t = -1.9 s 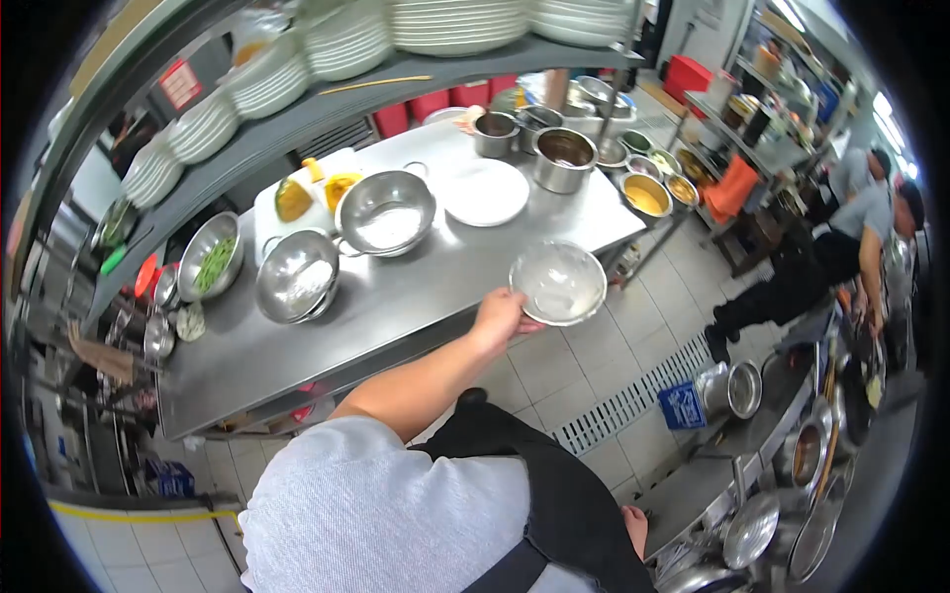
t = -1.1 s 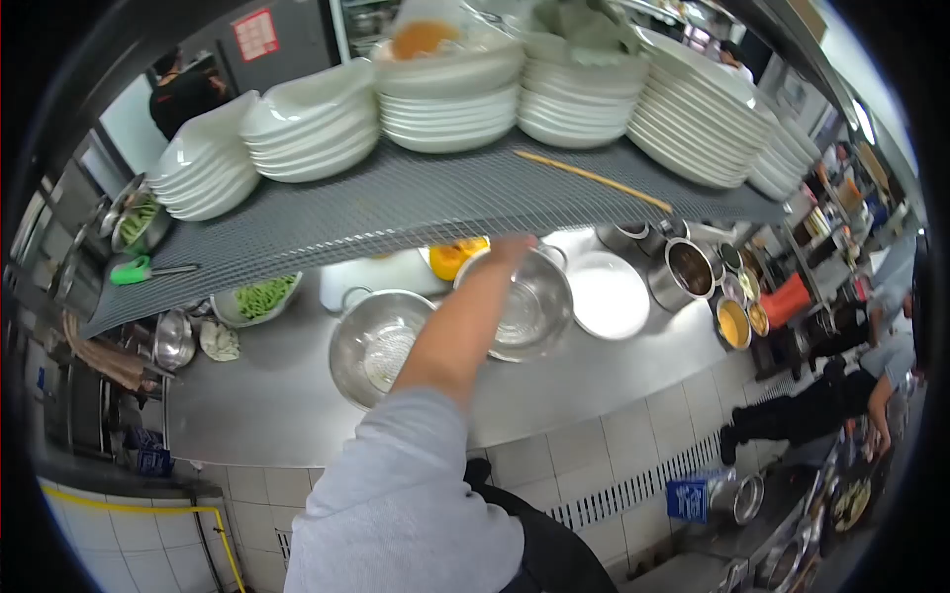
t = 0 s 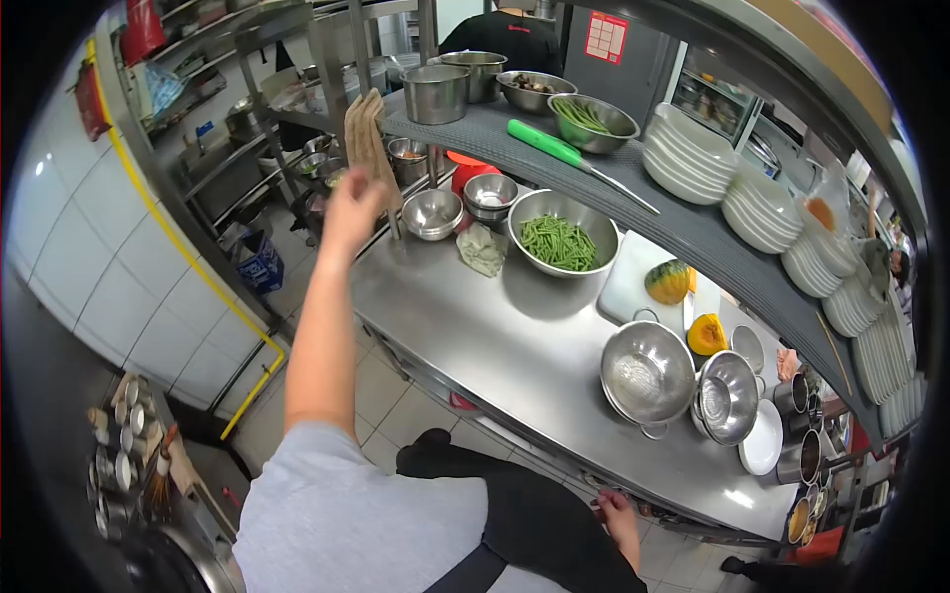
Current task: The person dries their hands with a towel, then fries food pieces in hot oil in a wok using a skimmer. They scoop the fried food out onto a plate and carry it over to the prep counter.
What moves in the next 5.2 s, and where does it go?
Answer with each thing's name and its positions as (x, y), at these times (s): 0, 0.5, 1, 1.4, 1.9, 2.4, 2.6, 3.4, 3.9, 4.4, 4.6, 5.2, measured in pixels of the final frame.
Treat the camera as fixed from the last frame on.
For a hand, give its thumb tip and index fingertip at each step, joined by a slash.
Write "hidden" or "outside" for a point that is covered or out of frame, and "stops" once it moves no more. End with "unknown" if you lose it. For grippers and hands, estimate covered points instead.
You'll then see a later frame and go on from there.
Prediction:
beige towel: (367, 145) (374, 155) (369, 145) (367, 140) (354, 137) (344, 140) (361, 130) (356, 142) (382, 141) hidden hidden hidden
left hand: (384, 189)/(367, 174) (361, 149)/(373, 149) (359, 191)/(379, 185) (378, 213)/(388, 202) (349, 179)/(375, 177) (342, 180)/(363, 175) (366, 179)/(381, 170) (353, 196)/(360, 200) (484, 317)/(486, 323) (622, 481)/(616, 483) (626, 545)/(620, 545) outside
right hand: (602, 497)/(600, 492) (486, 322)/(492, 314) (359, 174)/(377, 182) (375, 177)/(388, 183) (355, 196)/(377, 190) (398, 184)/(401, 180) (390, 204)/(396, 202) (420, 210)/(429, 208) (582, 398)/(589, 409) outside outside outside

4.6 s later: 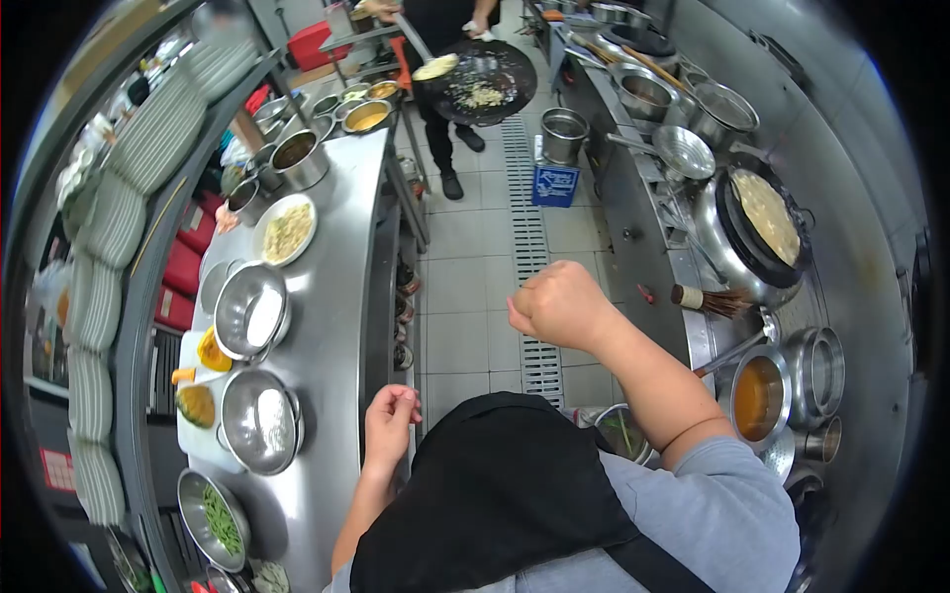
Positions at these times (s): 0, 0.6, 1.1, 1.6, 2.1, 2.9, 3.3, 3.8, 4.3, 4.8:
wire mesh skimmer with metal handle: hidden (726, 105) (726, 105) (726, 105) (726, 105) (739, 103) (748, 93) (832, 177) (782, 193) (796, 177)
bamboo wok brush: (708, 301) (708, 301) (708, 301) (708, 301) (708, 301) (719, 311) (727, 297) (724, 295) stops
left hand: (408, 391)/(413, 394) (466, 284)/(468, 293) (551, 216)/(558, 229) (607, 181)/(599, 196) (663, 84)/(664, 97) (674, 89)/(678, 97) (673, 104)/(676, 111) (696, 184)/(699, 192) (559, 189)/(554, 187) (503, 201)/(494, 202)
right hand: (515, 306)/(542, 312) (578, 246)/(592, 258) (562, 286)/(569, 283) (634, 286)/(637, 289) (650, 315)/(655, 327) (682, 305)/(714, 321) (701, 291)/(729, 306) (755, 205)/(754, 202) (785, 236)/(787, 238) (796, 220)/(795, 223)

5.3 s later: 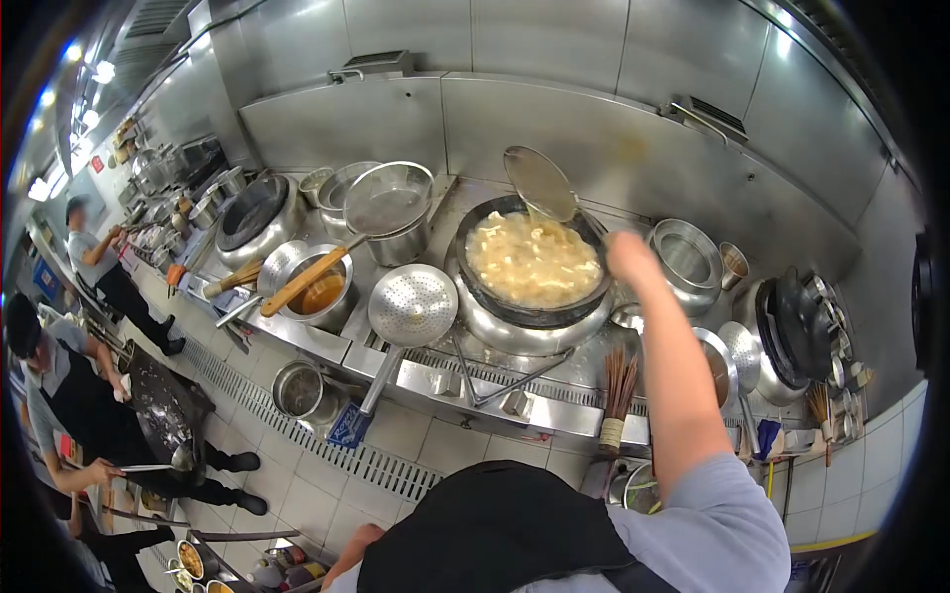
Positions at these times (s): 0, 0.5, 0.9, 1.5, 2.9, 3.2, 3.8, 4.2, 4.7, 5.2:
wire mesh skimmer with metal handle: (540, 184) (525, 196) (521, 200) (504, 224) (619, 202) (592, 221) (579, 224) (540, 227) (515, 233) (528, 216)
left hand: (384, 531)/(380, 534) (386, 536)/(382, 536) (389, 522)/(384, 520) (381, 539)/(375, 539) (384, 539)/(379, 541) (388, 534)/(384, 536) (361, 549)/(357, 550) (363, 528)/(361, 529) (370, 536)/(368, 536) (373, 534)/(371, 535)
right hand: (618, 258)/(614, 255) (630, 276)/(621, 270) (601, 270)/(597, 270) (585, 313)/(580, 307) (721, 337)/(718, 322) (662, 313)/(661, 313) (628, 294)/(626, 293) (607, 310)/(604, 309) (607, 309)/(604, 306) (600, 275)/(596, 273)

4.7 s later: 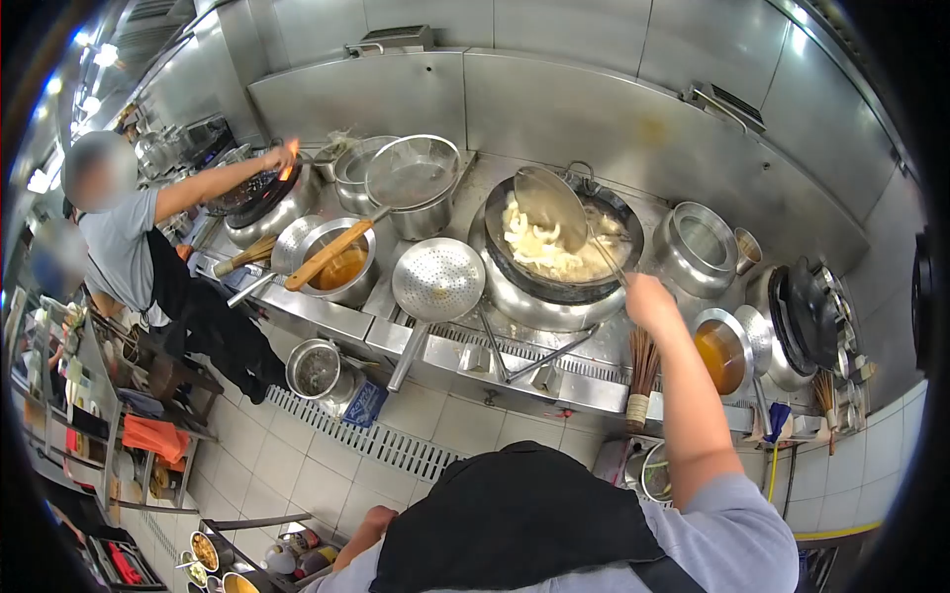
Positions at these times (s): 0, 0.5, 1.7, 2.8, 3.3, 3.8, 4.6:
wire mesh skimmer with metal handle: (551, 208) (562, 190) (573, 211) (582, 192) (570, 212) (591, 202) (591, 217)
right hand: (644, 284)/(639, 281) (636, 251)/(631, 249) (665, 288)/(659, 282) (648, 257)/(646, 257) (662, 282)/(657, 278) (677, 277)/(667, 270) (625, 292)/(628, 288)

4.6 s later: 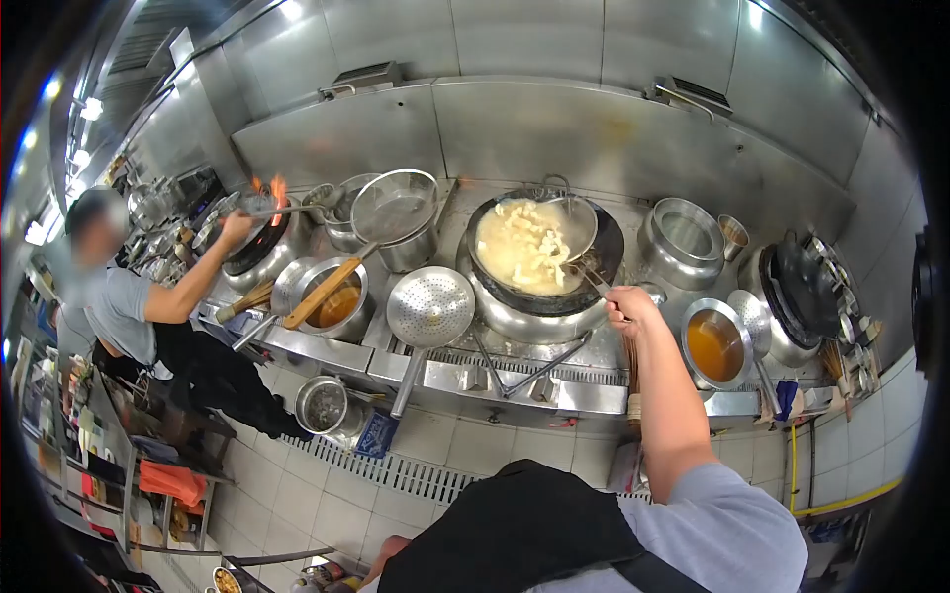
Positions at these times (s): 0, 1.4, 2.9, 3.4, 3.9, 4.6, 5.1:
wire mesh skimmer with metal handle: (564, 228) (524, 185) (536, 225) (531, 222) (539, 221) (543, 225) (541, 187)
left hand: (409, 541)/(406, 544) (399, 519)/(396, 522) (411, 543)/(409, 539) (414, 546)/(409, 542) (413, 532)/(409, 531) (413, 563)/(407, 559) (411, 544)/(408, 541)
right hand: (606, 295)/(609, 292) (604, 242)/(602, 241) (634, 276)/(630, 275) (632, 268)/(628, 265) (635, 260)/(626, 256) (610, 284)/(610, 278) (655, 273)/(647, 271)

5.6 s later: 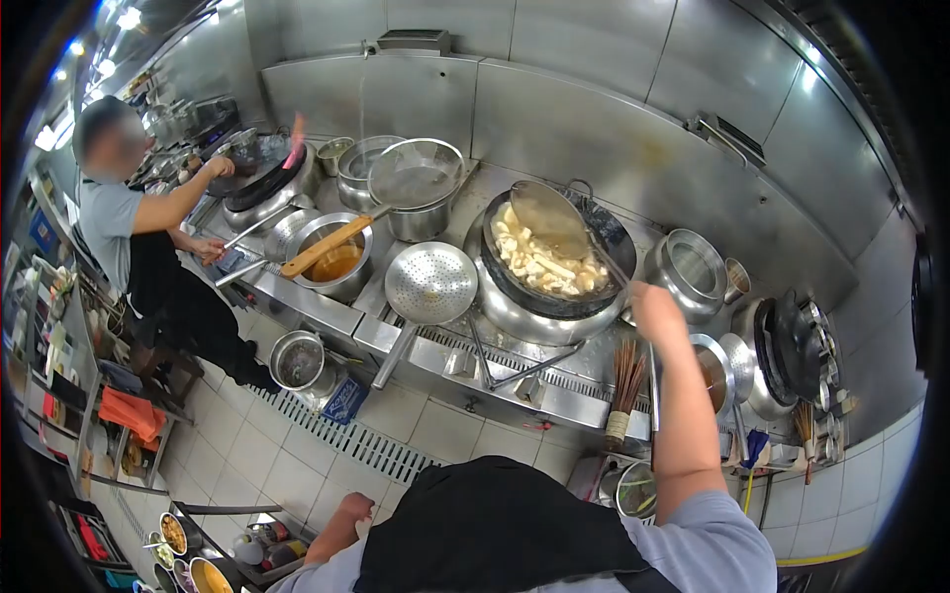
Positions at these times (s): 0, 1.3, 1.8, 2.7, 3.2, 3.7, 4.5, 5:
wire mesh skimmer with metal handle: (549, 219) (566, 218) (545, 224) (607, 217) (585, 229) (557, 212) (575, 226) (565, 244)
left hand: (369, 512)/(366, 509) (368, 534)/(365, 530) (365, 506)/(363, 505) (364, 530)/(360, 528) (369, 508)/(365, 508) (366, 513)/(363, 509) (370, 520)/(365, 517) (370, 518)/(367, 519)
right hand: (646, 301)/(641, 292) (649, 273)/(646, 272) (642, 283)/(635, 278) (658, 290)/(657, 292) (644, 325)/(643, 318) (648, 314)/(643, 306) (664, 316)/(658, 312) (650, 331)/(651, 325)

